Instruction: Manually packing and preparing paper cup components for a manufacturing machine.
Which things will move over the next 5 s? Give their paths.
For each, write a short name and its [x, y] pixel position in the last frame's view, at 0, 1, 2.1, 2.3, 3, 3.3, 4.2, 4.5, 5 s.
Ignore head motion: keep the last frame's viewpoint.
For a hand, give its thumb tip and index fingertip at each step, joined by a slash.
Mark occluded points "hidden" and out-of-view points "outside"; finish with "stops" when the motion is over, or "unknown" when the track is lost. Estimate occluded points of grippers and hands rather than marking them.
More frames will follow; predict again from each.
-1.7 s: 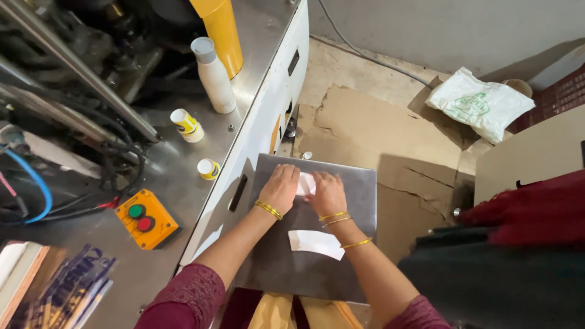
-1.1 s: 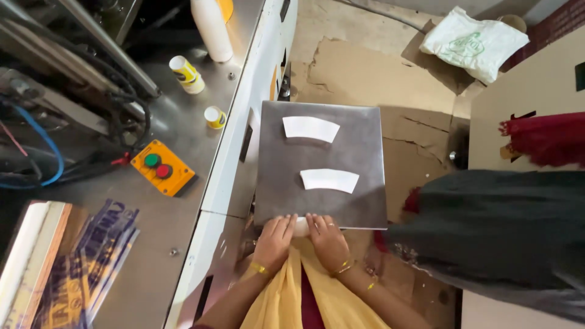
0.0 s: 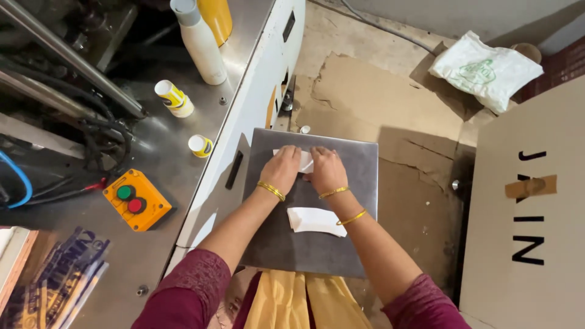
small bunch of white paper cup blanks: [305, 162] [276, 262] hidden hidden hidden hidden hidden hidden hidden
small bunch of white paper cup blanks: hidden hidden hidden [305, 153] [280, 268] [281, 260] hidden hidden hidden
small bunch of white paper cup blanks: hidden hidden hidden hidden hidden hidden hidden [305, 157] [275, 264]
left hand: [294, 161]/[297, 149] [260, 272]/[265, 250] [290, 168]/[295, 156] [295, 153]/[298, 141] [273, 275]/[273, 250] [273, 269]/[274, 251] [293, 162]/[297, 145] [294, 156]/[297, 145] [261, 272]/[267, 247]
right hand: [307, 176]/[312, 148] [284, 273]/[285, 251] [324, 182]/[330, 167] [304, 170]/[313, 140] [295, 270]/[292, 250] [286, 271]/[290, 250] [306, 168]/[315, 148] [308, 170]/[310, 148] [286, 273]/[285, 250]

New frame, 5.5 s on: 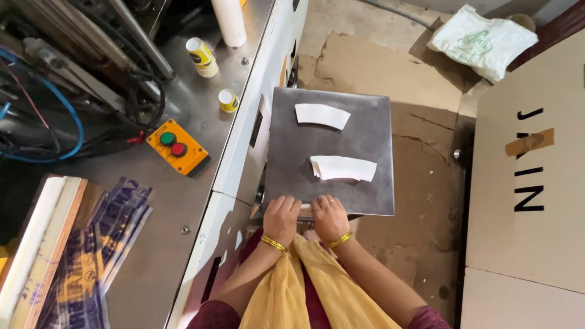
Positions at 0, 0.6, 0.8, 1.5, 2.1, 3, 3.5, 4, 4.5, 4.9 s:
small bunch of white paper cup blanks: [305, 208] [345, 166] hidden hidden hidden hidden hidden hidden hidden hidden
small bunch of white paper cup blanks: hidden hidden hidden [314, 142] [307, 208] hidden hidden hidden hidden hidden
small bunch of white paper cup blanks: hidden hidden hidden hidden hidden hidden [324, 117] [308, 189] [303, 209] [289, 170]
left hand: [298, 211]/[298, 202] [337, 167]/[337, 147] [312, 125]/[315, 106] [289, 153]/[299, 125] [295, 209]/[299, 202] [315, 131]/[313, 105] [310, 117]/[316, 106] [293, 201]/[298, 169] [293, 215]/[293, 198] [274, 173]/[277, 163]
right hand: [317, 213]/[314, 202] [355, 175]/[357, 151] [350, 131]/[357, 113] [322, 153]/[327, 131] [320, 211]/[316, 201] [338, 129]/[343, 104] [330, 129]/[331, 111] [328, 193]/[323, 174] [307, 224]/[312, 197] [302, 177]/[299, 161]

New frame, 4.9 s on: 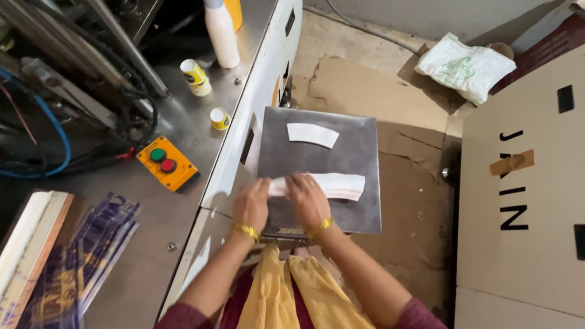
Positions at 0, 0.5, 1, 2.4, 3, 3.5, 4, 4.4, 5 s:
thin stack of white paper cup blanks: [313, 134] [308, 134] [319, 121] [294, 231] hidden hidden hidden hidden hidden
small bunch of white paper cup blanks: [279, 186] [288, 158] [287, 161] [287, 161] [281, 160] [276, 158] hidden hidden hidden
left hand: [263, 189]/[267, 179] [278, 155]/[276, 139] [307, 131]/[309, 109] [285, 234]/[285, 233] [272, 165]/[271, 150] [270, 165]/[267, 151] [328, 201]/[329, 185] [321, 217]/[320, 178] [329, 217]/[333, 173]
right hand: [291, 193]/[288, 177] [322, 147]/[321, 130] [328, 134]/[329, 111] [305, 232]/[304, 226] [291, 170]/[290, 152] [288, 165]/[290, 149] [348, 205]/[345, 183] [337, 209]/[337, 185] [324, 219]/[340, 180]

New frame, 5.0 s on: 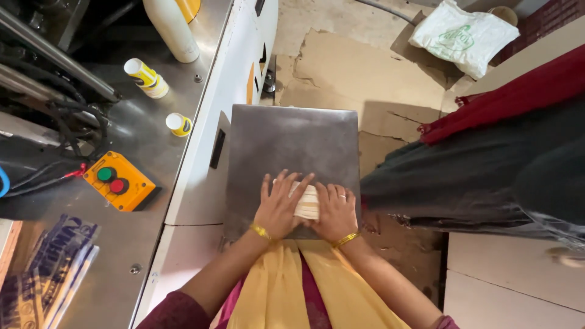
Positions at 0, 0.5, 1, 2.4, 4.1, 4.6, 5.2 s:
thick stack of white paper cup blanks: [307, 201] [299, 200] [316, 198] [301, 188] outside outside hidden
left hand: [308, 221]/[309, 175] [271, 194]/[266, 177] [294, 199]/[304, 177] [292, 176]/[281, 153] outside outside unknown
right hand: [304, 223]/[318, 182] [305, 217]/[319, 183] [336, 190]/[337, 170] [299, 201]/[317, 183] [65, 323]/[54, 291] outside unknown

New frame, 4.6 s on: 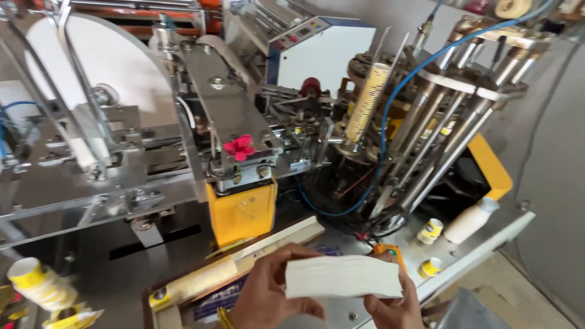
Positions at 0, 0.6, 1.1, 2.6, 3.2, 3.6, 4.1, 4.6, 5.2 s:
thick stack of white paper cup blanks: [344, 277] [419, 303] [458, 278] outside outside outside outside outside outside
left hand: [321, 309]/[320, 259] [388, 298]/[384, 268] [449, 293]/[434, 236] outside/[509, 317] outside outside outside outside outside
right hand: [362, 294]/[369, 259] [433, 322]/[457, 297] [475, 297]/[495, 273] outside outside outside outside outside outside

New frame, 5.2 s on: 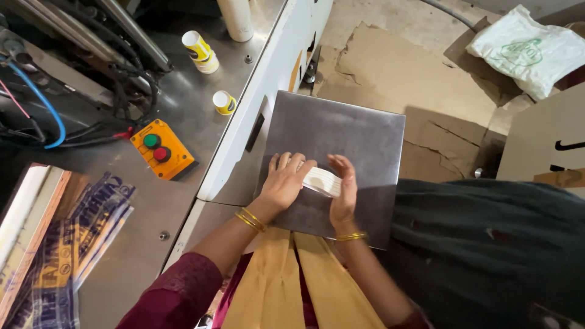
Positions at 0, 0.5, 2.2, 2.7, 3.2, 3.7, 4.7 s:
thick stack of white paper cup blanks: [319, 180] [302, 173] outside outside hidden hidden hidden
left hand: [300, 179]/[312, 164] [279, 167]/[275, 148] outside outside unknown
right hand: [355, 174]/[344, 157] [311, 190]/[316, 158] unknown

